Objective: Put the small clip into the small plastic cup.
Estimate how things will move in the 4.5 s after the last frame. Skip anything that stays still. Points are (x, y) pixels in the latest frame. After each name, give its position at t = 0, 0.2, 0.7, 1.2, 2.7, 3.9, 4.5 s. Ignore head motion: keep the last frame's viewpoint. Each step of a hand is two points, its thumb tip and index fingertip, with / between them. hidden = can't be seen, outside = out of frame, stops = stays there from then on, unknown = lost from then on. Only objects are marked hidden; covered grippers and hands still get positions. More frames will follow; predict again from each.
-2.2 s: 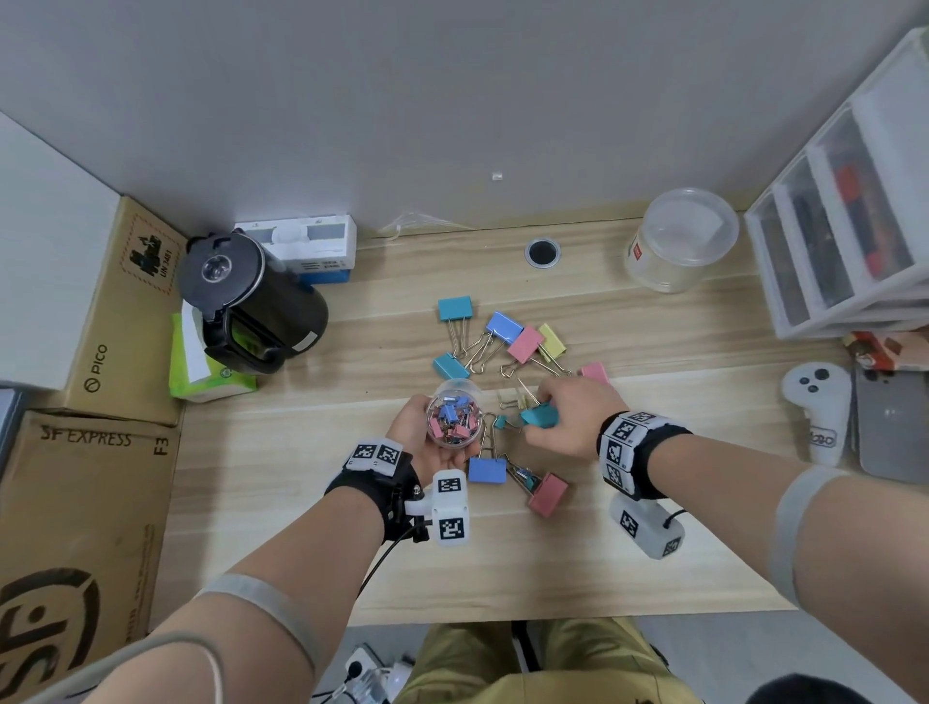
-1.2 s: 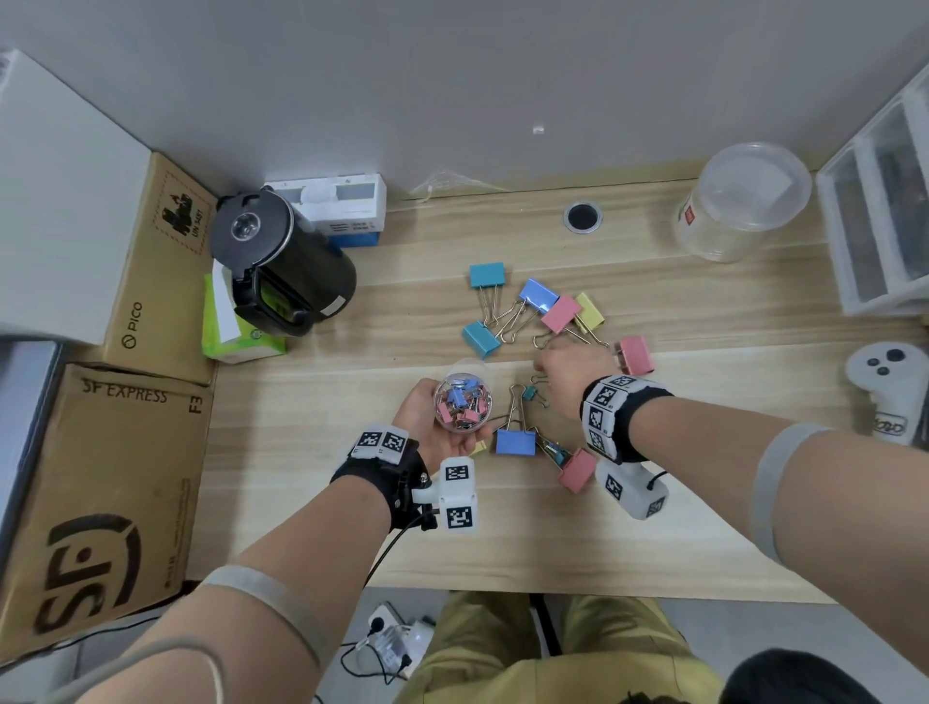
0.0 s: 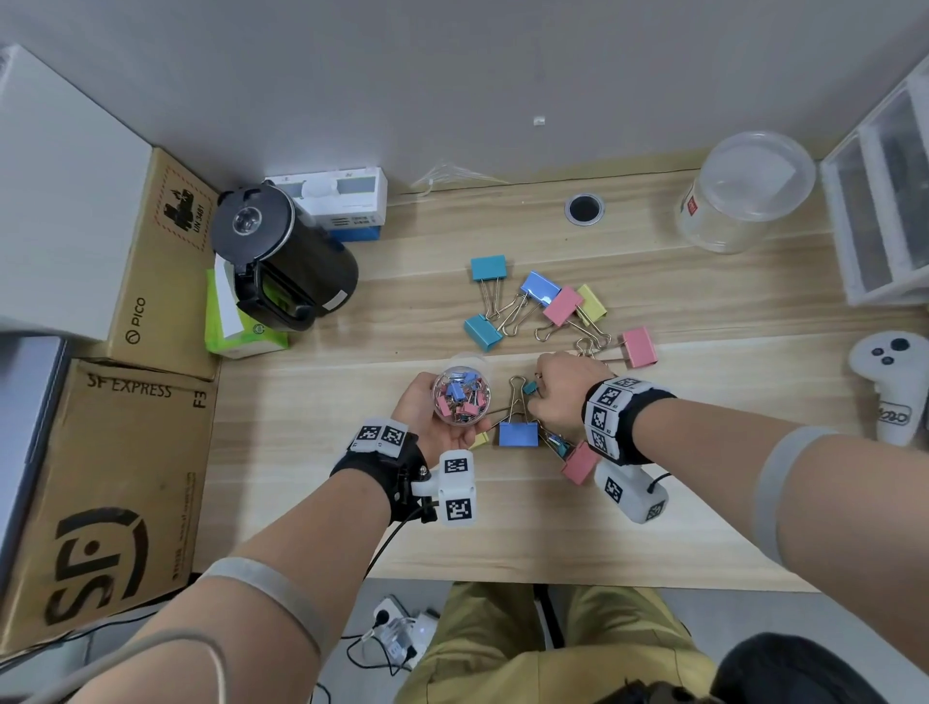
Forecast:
small clear plastic cup: (462, 395) (457, 395) (457, 395) (472, 388) (476, 412) (473, 416) (478, 404)
small teal binder clip: (531, 388) (531, 387) (542, 390) (555, 393) (558, 419) hidden (475, 413)
left hand: (451, 386)/(484, 396) (448, 386)/(479, 397) (447, 386)/(479, 399) (464, 378)/(499, 392) (465, 403)/(498, 416) (479, 404)/(492, 413) (479, 372)/(508, 400)
right hand: (539, 397)/(548, 388) (533, 394)/(546, 379) (525, 373)/(542, 386) (531, 370)/(538, 397) (553, 409)/(570, 421) (499, 424)/(476, 432) (499, 414)/(492, 410)

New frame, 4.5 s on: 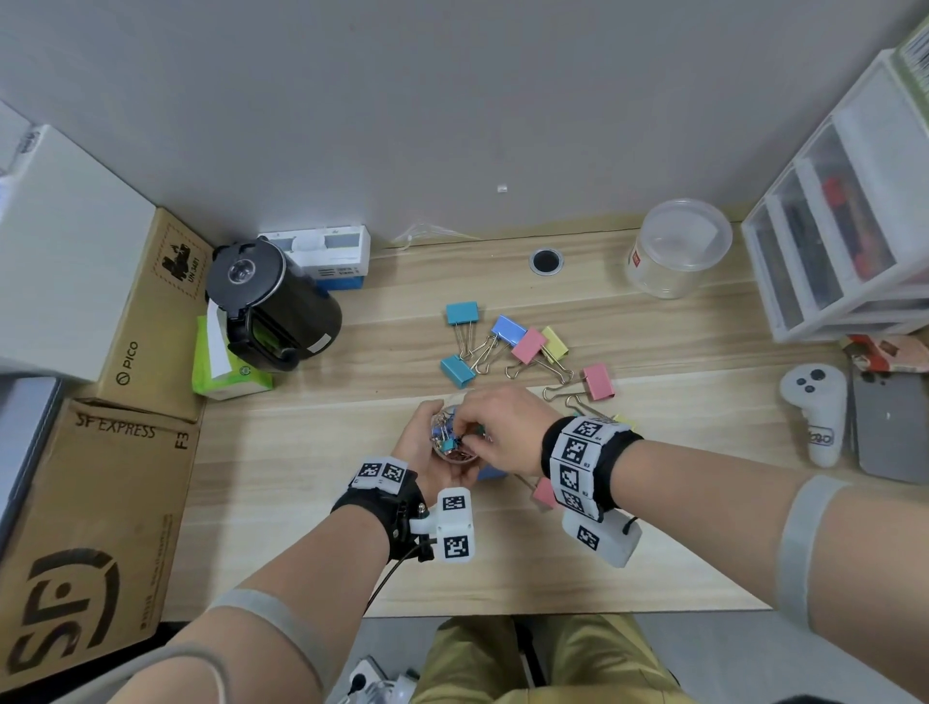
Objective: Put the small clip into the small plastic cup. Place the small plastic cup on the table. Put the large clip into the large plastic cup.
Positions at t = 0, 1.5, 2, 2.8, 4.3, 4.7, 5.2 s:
small clear plastic cup: (451, 435) (487, 427) (479, 408) (474, 407) (505, 254) stops
large clear plastic cup: (675, 253) (675, 253) (675, 253) (675, 253) (675, 253) (675, 253) (651, 287)
large clear round lid: (685, 234) (685, 234) (685, 234) (685, 234) (685, 234) (685, 234) (668, 262)
left hand: (453, 405)/(479, 430) (484, 377)/(516, 438) (480, 383)/(502, 410) (474, 392)/(497, 404) (468, 249)/(485, 272) (507, 254)/(526, 282) (517, 289)/(536, 318)
right hand: (470, 442)/(463, 439) (491, 391)/(495, 407) (471, 447)/(485, 405) (461, 409)/(490, 380) (516, 273)/(520, 232) (604, 235)/(651, 193) (624, 298)/(656, 258)

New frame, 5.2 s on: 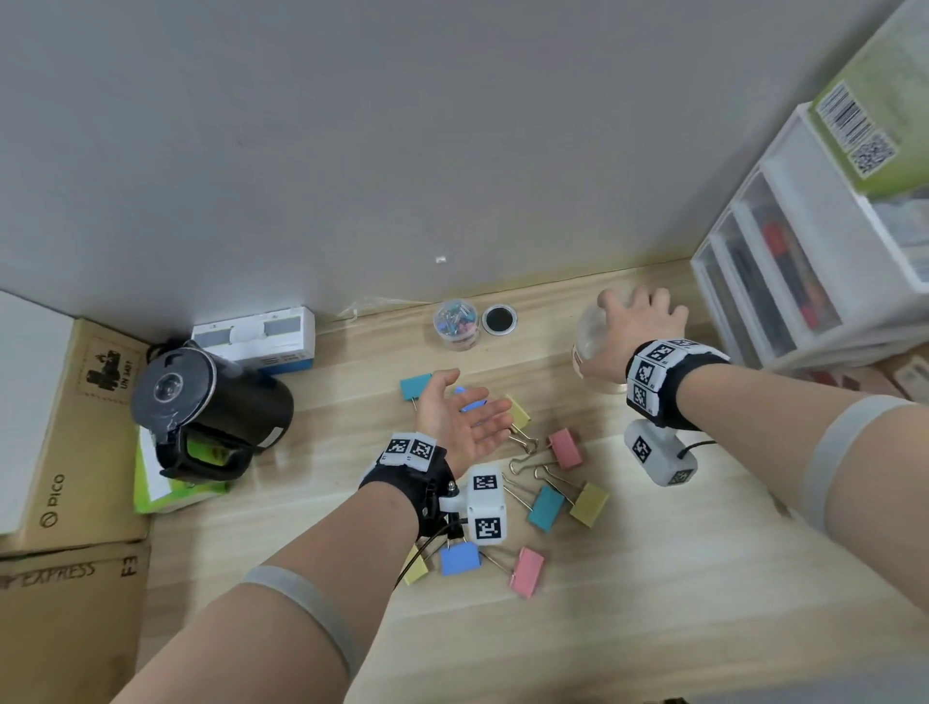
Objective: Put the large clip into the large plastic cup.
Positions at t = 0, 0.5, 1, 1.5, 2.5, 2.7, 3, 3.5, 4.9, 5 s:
large clear plastic cup: (607, 343) (484, 419) (439, 450) (459, 444) (488, 438) (471, 450) (446, 469) (449, 463) (468, 460) (464, 459)
large clear round lid: (618, 322) (498, 410) (446, 445) (514, 428) (682, 470) stops
large pink binder clip: (565, 449) (565, 449) (565, 449) (565, 449) (565, 449) (565, 449) (562, 455) (557, 466) (486, 472) (479, 478)
left hand: (464, 374)/(490, 396) (444, 390)/(487, 420) (402, 435)/(456, 465) (415, 427)/(466, 461) (445, 420)/(505, 448) (421, 433)/(482, 453) (397, 455)/(458, 474) (397, 451)/(457, 471) (442, 430)/(489, 456) (438, 428)/(484, 445)
right hand: (579, 365)/(606, 318) (464, 384)/(499, 361) (447, 492)/(432, 397) (528, 482)/(501, 363) (602, 542)/(583, 431) (593, 542)/(549, 451) (598, 511)/(571, 459) (571, 487)/(565, 443) (487, 502)/(462, 456) (478, 500)/(470, 462)

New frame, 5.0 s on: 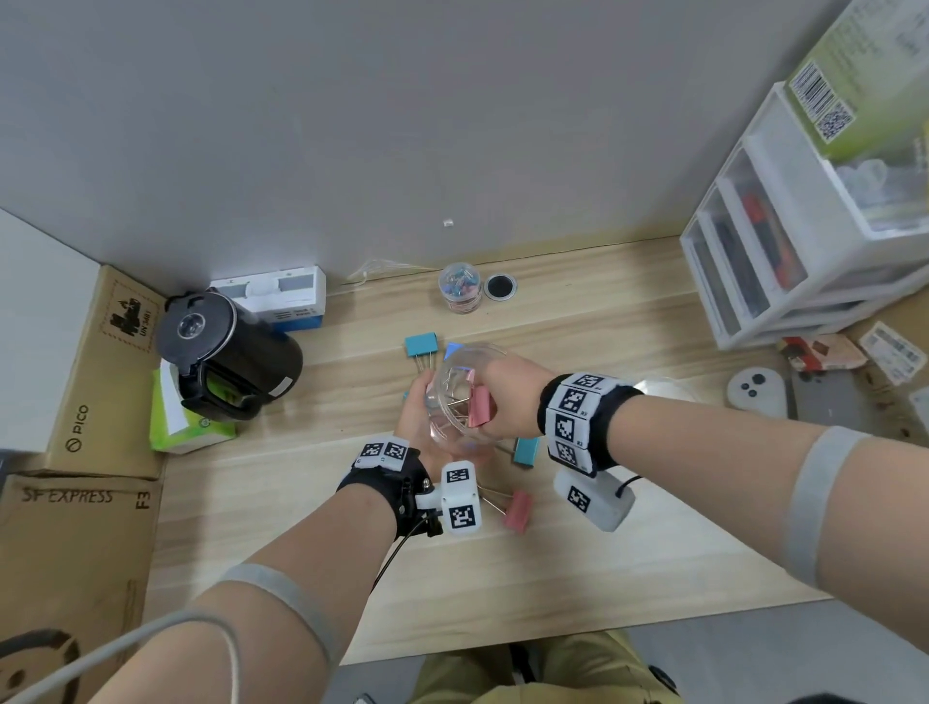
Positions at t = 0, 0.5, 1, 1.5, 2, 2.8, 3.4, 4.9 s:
large clear plastic cup: (464, 401) (471, 397) (475, 404) (470, 411) (472, 416) (467, 412) (458, 418) (408, 427)
large pink binder clip: (479, 406) (477, 375) (476, 375) (474, 378) hidden hidden (452, 448) (401, 452)
left hand: (443, 366)/(484, 387) (444, 367)/(483, 384) (449, 374)/(493, 389) (449, 378)/(488, 398) (447, 382)/(490, 409) (448, 377)/(485, 410) (437, 382)/(482, 412) (362, 402)/(412, 422)
right hand: (477, 430)/(471, 399) (453, 407)/(498, 426) (467, 441)/(480, 429) (459, 443)/(473, 437) (467, 450)/(466, 441) (451, 418)/(453, 426) (448, 407)/(457, 416) (499, 393)/(492, 360)

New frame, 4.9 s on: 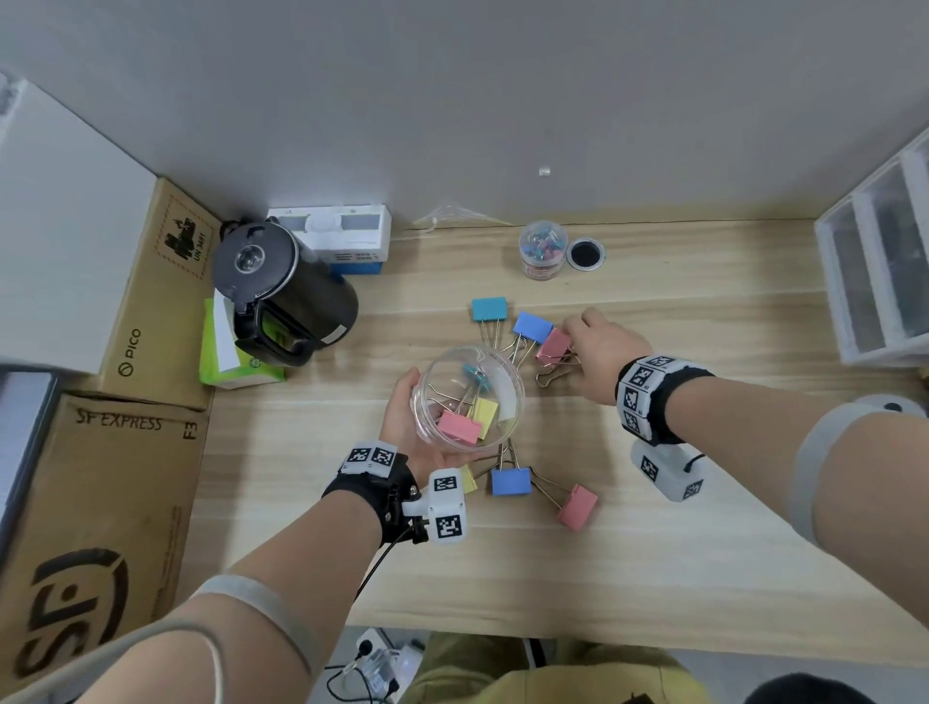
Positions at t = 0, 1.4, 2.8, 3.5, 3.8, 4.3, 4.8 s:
large clear plastic cup: (469, 401) (472, 385) (484, 406) (456, 384) (453, 379) (463, 383) (473, 382)
large teal binder clip: hidden hidden (483, 390) (454, 347) (450, 337) (459, 343) (464, 351)
large pink binder clip: (459, 427) hidden (479, 436) (456, 413) (452, 408) (461, 414) (471, 411)
large yellow binder clip: (483, 415) hidden (505, 421) (476, 397) (473, 392) (481, 395) (486, 395)
large pink binder clip: (555, 345) (461, 399) (452, 411) (427, 393) (423, 387) (432, 390) (440, 390)
large blue binder clip: (533, 328) (533, 328) (533, 328) (533, 328) (523, 317) (558, 318) (530, 301)
large yellow binder clip: (587, 347) (587, 347) (587, 347) hidden hidden hidden (548, 329)
left hand: (424, 368)/(473, 395) (441, 354)/(492, 377) (443, 372)/(492, 401) (417, 351)/(466, 378) (409, 352)/(460, 370) (423, 352)/(471, 378) (426, 354)/(472, 378)
right hand: (572, 377)/(568, 339) (452, 391)/(477, 391) (587, 359)/(566, 327) (585, 355)/(533, 294) (560, 341)/(497, 312) (592, 368)/(555, 335) (531, 365)/(508, 290)

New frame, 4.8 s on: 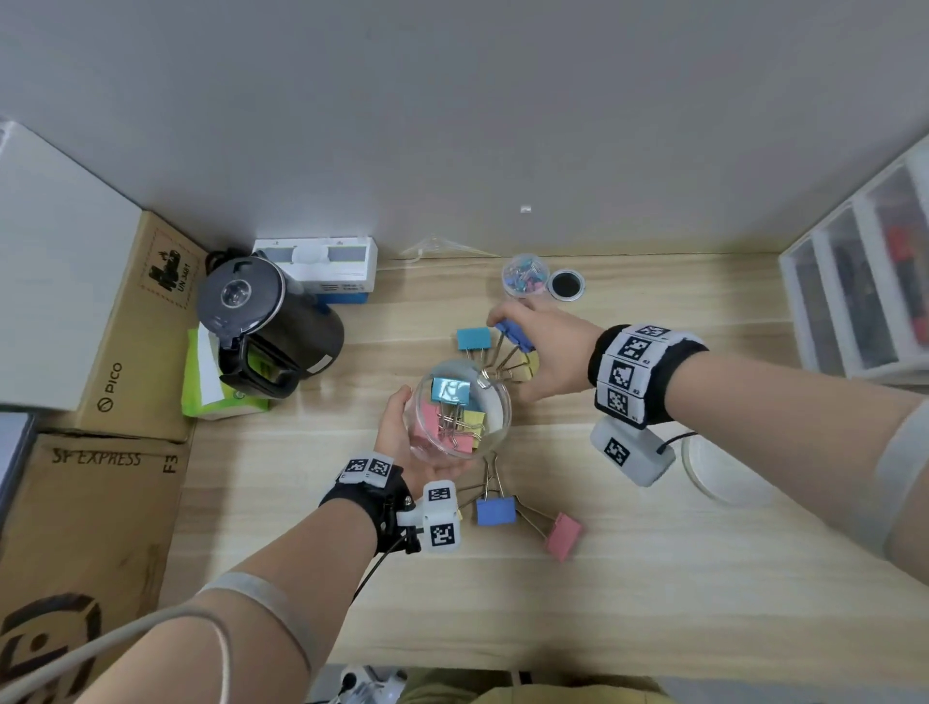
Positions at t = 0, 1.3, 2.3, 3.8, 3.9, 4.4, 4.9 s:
large clear plastic cup: (459, 412) (463, 428) (472, 437) (392, 486) (390, 490) (404, 476) (436, 448)
large teal binder clip: (450, 390) (460, 406) (466, 403) (376, 466) (374, 471) (388, 456) (432, 423)
large pink binder clip: (427, 421) (446, 448) (454, 446) (360, 504) (359, 509) (373, 492) (416, 457)
large blue binder clip: (514, 335) (476, 416) hidden (405, 463) (404, 467) (419, 452) hidden
large yellow binder clip: (531, 363) hidden (503, 481) (409, 511) (406, 515) (421, 502) hidden
large blue binder clip: (495, 511) (495, 511) (495, 511) (495, 511) (495, 512) (512, 496) (446, 490)
left hand: (412, 386)/(457, 408) (433, 400)/(472, 416) (445, 404)/(488, 427) (346, 469)/(405, 476) (342, 473)/(400, 482) (361, 455)/(415, 462) (405, 421)/(455, 431)
right hand: (515, 399)/(492, 325) (478, 454)/(483, 401) (495, 437)/(461, 426) (494, 467)/(517, 478) (484, 484)/(507, 490) (497, 454)/(516, 472) (436, 442)/(463, 460)

